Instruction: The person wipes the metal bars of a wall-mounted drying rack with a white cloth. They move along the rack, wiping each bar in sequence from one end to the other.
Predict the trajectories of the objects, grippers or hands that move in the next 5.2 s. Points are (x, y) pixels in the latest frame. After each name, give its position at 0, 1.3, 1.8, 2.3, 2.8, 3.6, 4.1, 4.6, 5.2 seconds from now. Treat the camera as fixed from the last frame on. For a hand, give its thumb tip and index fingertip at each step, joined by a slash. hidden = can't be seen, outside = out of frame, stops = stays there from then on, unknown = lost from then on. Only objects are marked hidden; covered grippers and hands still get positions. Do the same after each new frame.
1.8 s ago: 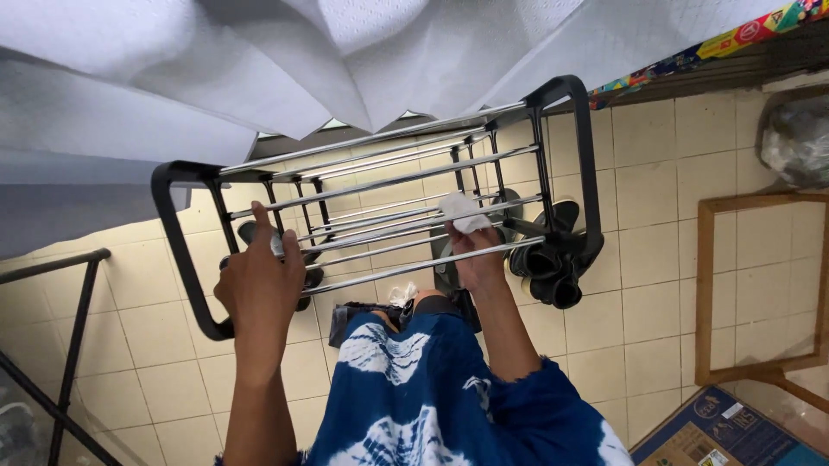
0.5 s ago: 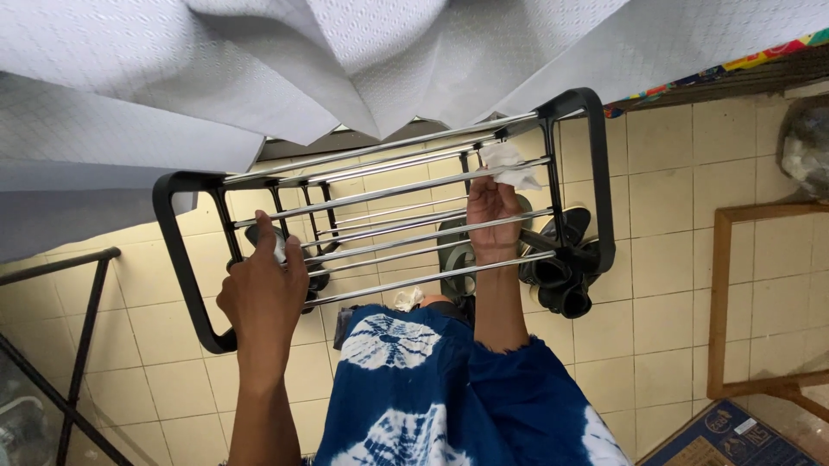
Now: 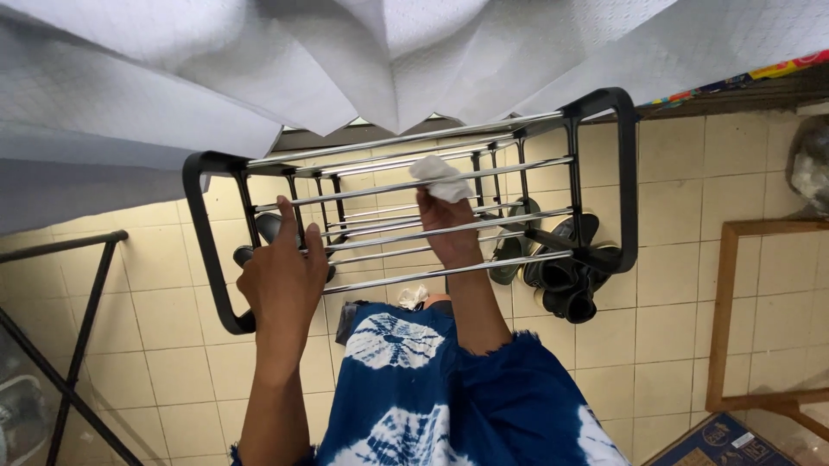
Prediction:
white cleaning cloth: (442, 179) (377, 190) (380, 188) (528, 166) (410, 184) (470, 175) (466, 174) (361, 206) (406, 325)
right hand: (439, 191)/(440, 170) (373, 201)/(373, 180) (382, 200)/(384, 177) (526, 187)/(530, 168) (423, 193)/(419, 173) (482, 186)/(476, 168) (473, 191)/(472, 170) (364, 220)/(360, 201) (410, 329)/(397, 327)

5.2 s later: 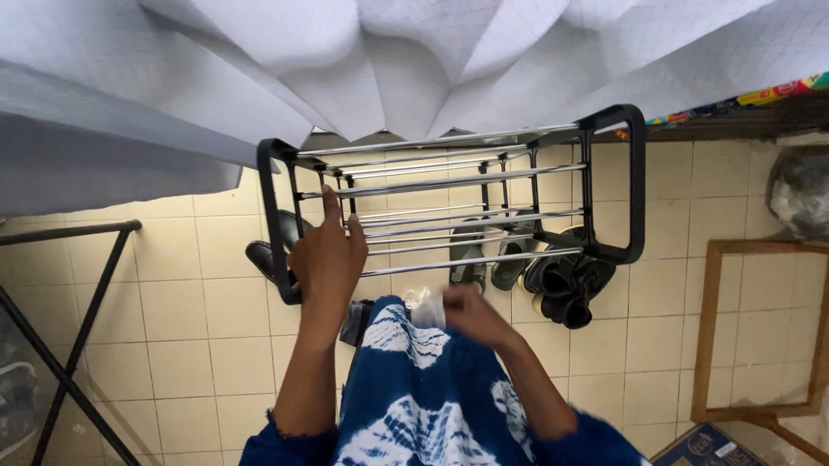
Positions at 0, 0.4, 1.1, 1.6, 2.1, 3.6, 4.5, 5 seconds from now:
white cleaning cloth: (429, 309) (370, 230) (499, 174) (520, 171) (525, 168) (532, 173) (505, 161) (339, 150)
left hand: (355, 223)/(331, 194) (352, 227)/(329, 194) (351, 226)/(329, 196) (355, 221)/(329, 194) (361, 221)/(334, 193) (344, 186)/(321, 160) (343, 189)/(316, 158) (343, 193)/(319, 157)
right hand: (432, 314)/(420, 311) (384, 233)/(371, 224) (510, 187)/(500, 179) (525, 181)/(520, 171) (533, 172)/(525, 169) (541, 176)/(531, 171) (513, 174)/(500, 167) (351, 172)/(346, 165)

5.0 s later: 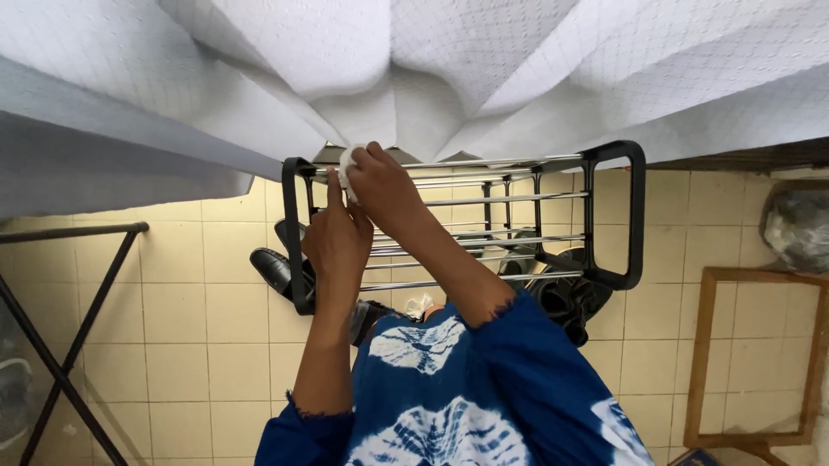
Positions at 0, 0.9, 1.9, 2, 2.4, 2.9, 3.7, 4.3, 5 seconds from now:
white cleaning cloth: (350, 166) (528, 160) (512, 160) (490, 158) (524, 159) (410, 168) (434, 166) (528, 160) (345, 170)
right hand: (360, 187)/(356, 181) (539, 176)/(532, 160) (510, 173)/(508, 165) (490, 177)/(483, 166) (526, 171)/(526, 154) (427, 183)/(415, 173) (452, 175)/(439, 169) (537, 176)/(530, 162) (358, 181)/(350, 178)

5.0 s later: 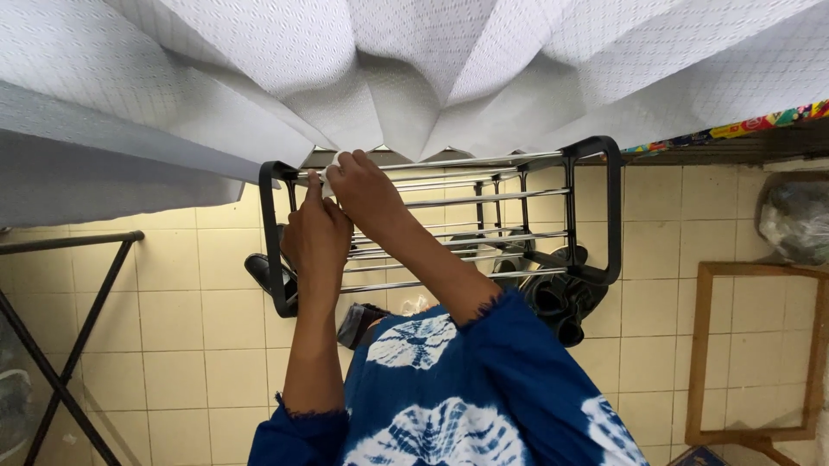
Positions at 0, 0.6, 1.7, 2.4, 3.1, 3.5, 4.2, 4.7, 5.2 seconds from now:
white cleaning cloth: (332, 172) (468, 164) (450, 163) (336, 170) (497, 157) (519, 159) (474, 354) (463, 265) (481, 224)
right hand: (344, 183)/(336, 181) (488, 179)/(473, 159) (467, 179)/(459, 169) (356, 184)/(349, 185) (500, 162)/(500, 162) (528, 165)/(526, 164) (490, 347)/(470, 342) (468, 275)/(466, 262) (480, 237)/(482, 225)

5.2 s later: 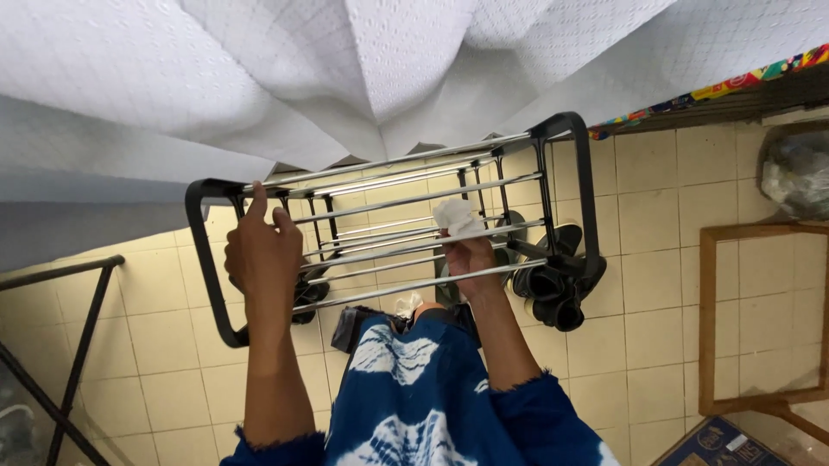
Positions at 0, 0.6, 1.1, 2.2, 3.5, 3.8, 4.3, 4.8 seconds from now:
white cleaning cloth: (457, 217) (497, 164) (503, 151) (361, 175) (295, 187) (311, 181) (383, 166) (443, 157)
right hand: (458, 232)/(460, 219) (493, 184)/(489, 168) (502, 163)/(501, 153) (362, 184)/(361, 169) (298, 202)/(289, 183) (317, 195)/(310, 173) (395, 170)/(391, 150) (456, 166)/(454, 151)

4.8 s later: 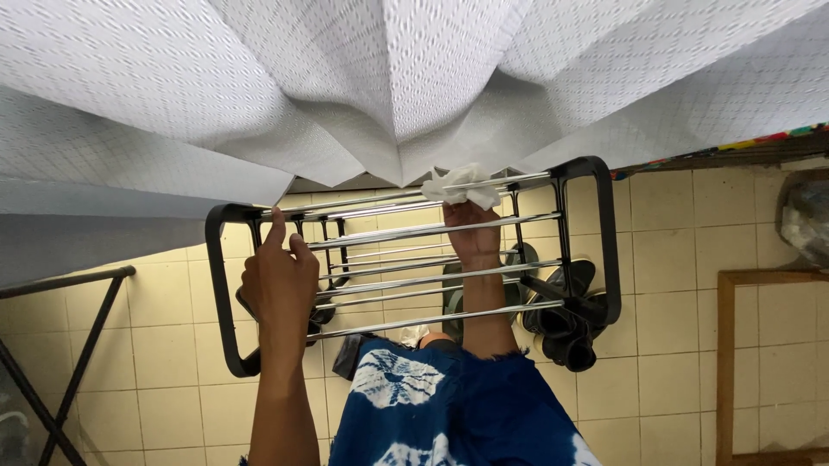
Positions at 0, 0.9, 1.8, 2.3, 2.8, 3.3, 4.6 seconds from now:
white cleaning cloth: (461, 188) (494, 183) (370, 202) (315, 208) (329, 207) (404, 195) (381, 204)
right hand: (473, 198)/(472, 183) (504, 194)/(505, 181) (382, 207)/(380, 187) (321, 218)/(316, 199) (337, 220)/(334, 202) (408, 200)/(410, 180) (397, 209)/(400, 191)

